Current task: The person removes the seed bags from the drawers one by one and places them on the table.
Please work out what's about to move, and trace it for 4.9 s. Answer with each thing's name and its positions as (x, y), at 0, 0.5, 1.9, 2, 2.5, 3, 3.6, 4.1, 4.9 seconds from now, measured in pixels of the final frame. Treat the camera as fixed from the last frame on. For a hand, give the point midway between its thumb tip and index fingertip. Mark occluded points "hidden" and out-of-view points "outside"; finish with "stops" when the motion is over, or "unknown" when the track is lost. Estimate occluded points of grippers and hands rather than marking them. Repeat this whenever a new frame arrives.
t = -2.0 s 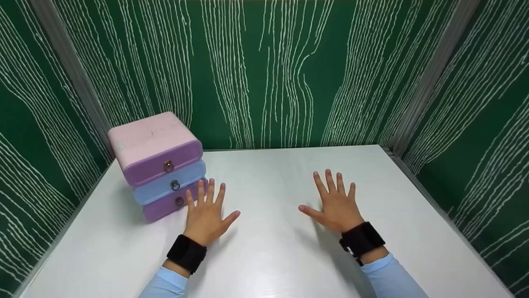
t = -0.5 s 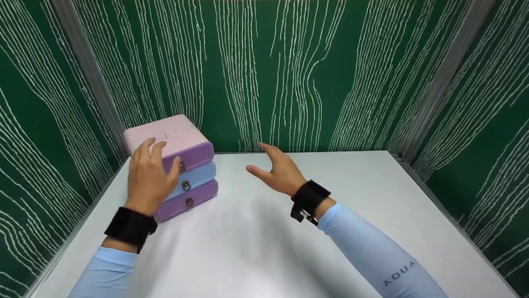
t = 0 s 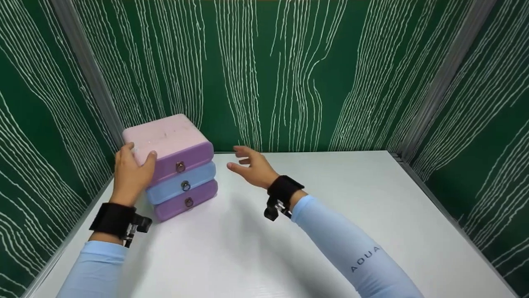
pink three-drawer storage box: (172, 163) (172, 162) (206, 160) (212, 159) (244, 155) (269, 155) (287, 156) (287, 145) (287, 145)
purple drawer with ring pull: (179, 163) (179, 163) (208, 166) (216, 165) (245, 162) (270, 163) (285, 163) stops
left hand: (153, 146) (145, 151) (186, 146) (193, 146) (224, 141) (251, 139) (268, 139) stops
right hand: (242, 155) (228, 160) (246, 172) (252, 171) (280, 171) (304, 173) (320, 175) (308, 177) (291, 172)

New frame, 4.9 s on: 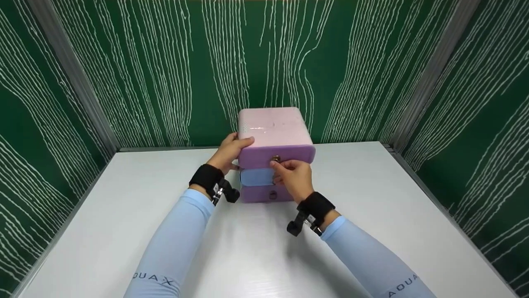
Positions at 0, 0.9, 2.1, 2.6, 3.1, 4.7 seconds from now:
purple drawer with ring pull: (277, 156) (279, 163) (282, 191) stops
left hand: (258, 134) (258, 134) (258, 134) (257, 134) (247, 124) (281, 153)
right hand: (283, 165) (284, 172) (290, 205) (291, 206) (300, 201) (298, 164)

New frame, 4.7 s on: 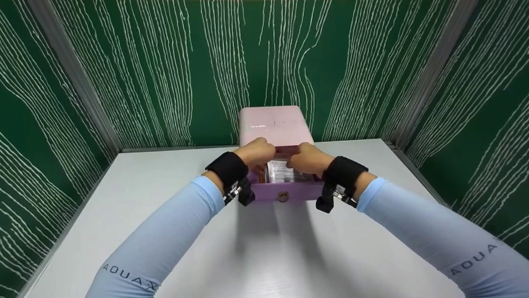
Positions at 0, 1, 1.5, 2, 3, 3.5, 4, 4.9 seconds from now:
seed bag with colorful flower photo: (281, 171) (280, 170) (280, 165) (283, 163) (276, 128) (275, 123) (288, 118) (342, 116)
left hand: (282, 151) (274, 152) (269, 153) (271, 154) (273, 132) (272, 128) (265, 115) (259, 136)
right hand: (299, 162) (307, 161) (308, 158) (311, 162) (314, 142) (301, 141) (314, 135) (361, 132)

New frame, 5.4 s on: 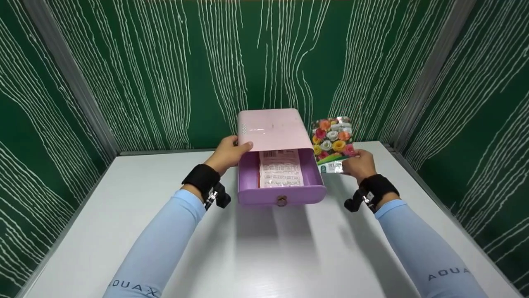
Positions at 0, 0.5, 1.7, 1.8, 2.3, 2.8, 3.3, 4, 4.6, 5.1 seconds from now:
seed bag with colorful flower photo: (332, 143) (328, 164) (326, 180) stops
left hand: (257, 140) (258, 140) (260, 142) (260, 142) (260, 140) (257, 137) (253, 118) (268, 146) (275, 160) (275, 164)
right hand: (355, 158) (350, 176) (345, 193) (345, 192) (346, 190) (347, 159) (339, 135) (307, 151) (304, 173) (304, 175)

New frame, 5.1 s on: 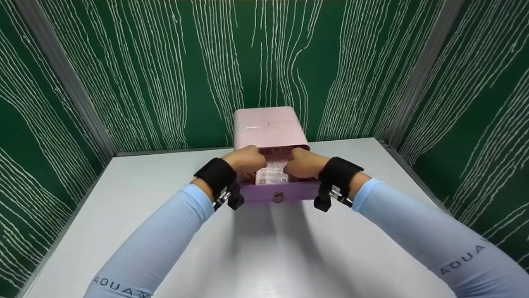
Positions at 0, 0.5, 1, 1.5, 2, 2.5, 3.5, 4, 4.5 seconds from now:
pink seed bag with striped-awning shop picture: (273, 171) (274, 168) (283, 160) (286, 158) (277, 137) (272, 124) (302, 111) (329, 119) (339, 140)
left hand: (272, 161) (267, 159) (272, 156) (280, 151) (273, 135) (270, 125) (259, 120) (249, 132) (251, 134)
right hand: (301, 171) (301, 162) (305, 160) (305, 158) (309, 125) (295, 135) (322, 124) (349, 132) (361, 152)

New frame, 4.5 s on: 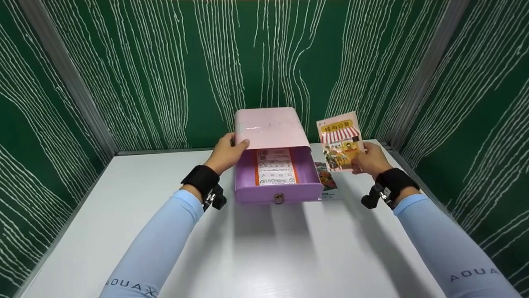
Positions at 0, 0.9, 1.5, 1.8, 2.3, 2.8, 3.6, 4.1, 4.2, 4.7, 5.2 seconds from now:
pink seed bag with striped-awning shop picture: (341, 142) (347, 166) (348, 172) (348, 177) (342, 178) (340, 179) (341, 179) (341, 179) (341, 179) (341, 179) hidden
left hand: (253, 135) (254, 135) (255, 136) (255, 136) (256, 137) (256, 136) (248, 134) (248, 123) (250, 121) (267, 141) (271, 160)
right hand: (363, 154) (371, 172) (373, 178) (372, 182) (368, 184) (368, 187) (359, 165) (336, 138) (331, 133) (307, 140) (301, 170)

